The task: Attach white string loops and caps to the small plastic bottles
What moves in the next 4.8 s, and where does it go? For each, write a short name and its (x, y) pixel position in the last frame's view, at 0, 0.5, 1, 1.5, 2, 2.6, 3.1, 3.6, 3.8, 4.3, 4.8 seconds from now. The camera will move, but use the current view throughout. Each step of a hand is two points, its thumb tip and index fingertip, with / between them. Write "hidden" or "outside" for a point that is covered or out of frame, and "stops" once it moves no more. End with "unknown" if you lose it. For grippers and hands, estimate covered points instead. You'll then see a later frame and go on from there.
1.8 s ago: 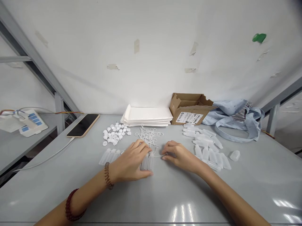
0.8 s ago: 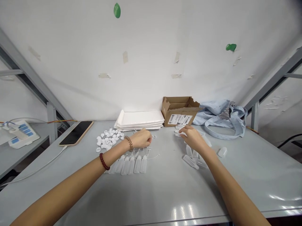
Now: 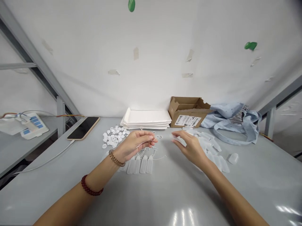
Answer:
small translucent plastic bottle: (178, 139) (164, 147) (162, 147) (166, 152) (164, 152) (163, 161) (157, 165) stops
white string loop: (147, 142) (149, 149) (151, 149) (169, 145) (170, 145) (175, 152) (167, 164) (162, 159) (162, 158) (165, 159) (165, 159)
left hand: (155, 136)/(155, 137) (158, 142)/(160, 142) (158, 141)/(161, 144) (168, 163)/(167, 141) (161, 156)/(166, 144) (163, 169)/(167, 153) (157, 173)/(160, 161) (156, 174)/(157, 160) (156, 172)/(156, 160) (147, 143)/(148, 145) (144, 144)/(144, 147)
right hand: (175, 139)/(172, 135) (163, 151)/(161, 144) (164, 149)/(160, 143) (166, 147)/(161, 145) (165, 148)/(159, 144) (169, 154)/(163, 151) (163, 160)/(161, 159) (166, 160)/(160, 161) (166, 159)/(160, 159) (190, 133)/(186, 132) (192, 136)/(186, 133)

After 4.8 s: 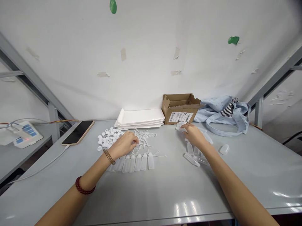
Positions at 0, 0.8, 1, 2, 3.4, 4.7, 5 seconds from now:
small translucent plastic bottle: (182, 130) (181, 129) (177, 130) (152, 141) (151, 145) (157, 163) (156, 162)
white string loop: (138, 144) (135, 131) (136, 129) (145, 139) (159, 138) (163, 153) (163, 153)
left hand: (138, 143)/(138, 146) (136, 131)/(134, 136) (135, 131)/(134, 134) (143, 134)/(145, 133) (151, 144)/(155, 139) (159, 171)/(157, 158) (158, 169)/(156, 157)
right hand: (186, 132)/(180, 129) (184, 130)/(179, 127) (177, 131)/(173, 127) (156, 145)/(154, 140) (153, 148)/(150, 142) (172, 151)/(170, 156) (171, 153)/(169, 156)

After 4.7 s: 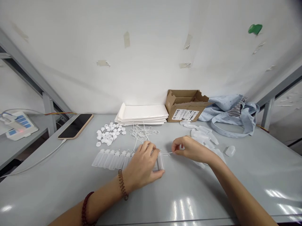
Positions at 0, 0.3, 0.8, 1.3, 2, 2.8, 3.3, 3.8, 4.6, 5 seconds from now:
small translucent plastic bottle: (185, 123) (185, 123) (186, 125) (187, 128) (168, 138) (165, 141) (154, 148) (155, 147) (159, 151) (159, 153)
white string loop: hidden hidden hidden (136, 137) (145, 131) (129, 119) (149, 146) (153, 153) (172, 138) (169, 141)
left hand: (162, 171)/(160, 157) (161, 170)/(159, 157) (157, 153)/(155, 144) (135, 137)/(138, 137) (144, 138)/(146, 142) (127, 116)/(127, 118) (151, 141)/(153, 144) (153, 146)/(157, 144) (164, 163)/(161, 139) (161, 162)/(160, 144)
right hand: (177, 151)/(174, 156) (175, 152)/(173, 156) (188, 127)/(185, 124) (193, 130)/(185, 126) (168, 138)/(162, 134) (165, 141)/(159, 136) (157, 152)/(155, 139) (159, 150)/(153, 138) (162, 147)/(155, 142) (166, 146)/(160, 137)

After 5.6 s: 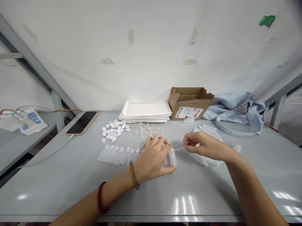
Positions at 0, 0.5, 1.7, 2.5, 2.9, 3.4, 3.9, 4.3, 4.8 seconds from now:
small translucent plastic bottle: hidden hidden (192, 149) (170, 132) (170, 131) (169, 131) (167, 133) (166, 133) (161, 137)
white string loop: hidden hidden hidden hidden (136, 125) (136, 119) (136, 121) (142, 116) (156, 129)
left hand: (175, 168)/(170, 151) (170, 165)/(165, 153) (138, 134)/(142, 135) (134, 127)/(135, 130) (134, 128)/(134, 132) (130, 122)/(131, 127) (129, 122)/(134, 126) (137, 123)/(140, 125) (154, 135)/(156, 132)
right hand: (188, 148)/(187, 151) (186, 149)/(184, 153) (202, 154)/(194, 159) (173, 136)/(177, 133) (172, 135)/(177, 135) (171, 134)/(176, 136) (167, 136)/(172, 132) (167, 137)/(171, 133) (163, 142)/(165, 137)

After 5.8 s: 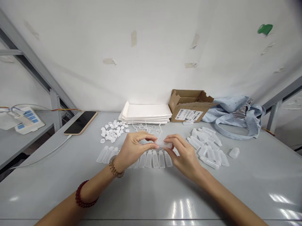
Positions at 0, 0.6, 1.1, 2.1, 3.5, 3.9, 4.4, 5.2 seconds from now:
small translucent plastic bottle: (164, 144) (163, 154) (170, 150) (177, 159) stops
small translucent plastic bottle: hidden hidden hidden hidden (205, 155) (201, 154) (190, 147) (186, 137)
white string loop: (159, 135) (175, 145) (180, 139) (179, 151) stops
left hand: (159, 146)/(158, 141) (162, 147)/(167, 149) (169, 157)/(172, 140) (177, 168)/(175, 155) (144, 130)/(146, 132) (148, 134)/(150, 135) (148, 126)/(147, 126) (146, 120)/(147, 119)
right hand: (167, 147)/(163, 144) (163, 152)/(158, 147) (169, 144)/(162, 140) (186, 151)/(183, 155) (217, 163)/(218, 163) (211, 164)/(209, 160) (187, 146)/(192, 148) (181, 138)/(186, 139)

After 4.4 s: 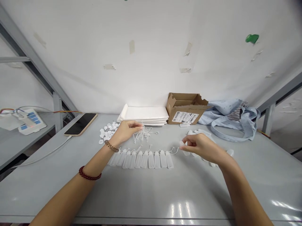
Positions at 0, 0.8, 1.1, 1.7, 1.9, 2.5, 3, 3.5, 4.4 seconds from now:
small translucent plastic bottle: (184, 148) (180, 138) (170, 146) (166, 150) (167, 151) (169, 152) (168, 154) (160, 148) (177, 157)
white string loop: (143, 127) (145, 128) (155, 140) (162, 149) (161, 150) (173, 145) (174, 144) (172, 142) (181, 148)
left hand: (144, 127)/(143, 127) (142, 121)/(143, 121) (158, 136)/(159, 139) (166, 145)/(167, 148) (167, 150)/(168, 150) (161, 157)/(173, 141) (170, 166)/(173, 143) (159, 150)/(163, 141) (181, 165)/(175, 152)
right hand: (181, 147)/(186, 149) (175, 139)/(180, 140) (165, 147)/(169, 145) (164, 149)/(168, 151) (167, 149)/(167, 151) (168, 150)/(171, 152) (170, 150)/(167, 150) (165, 144)/(163, 134) (182, 148)/(181, 151)

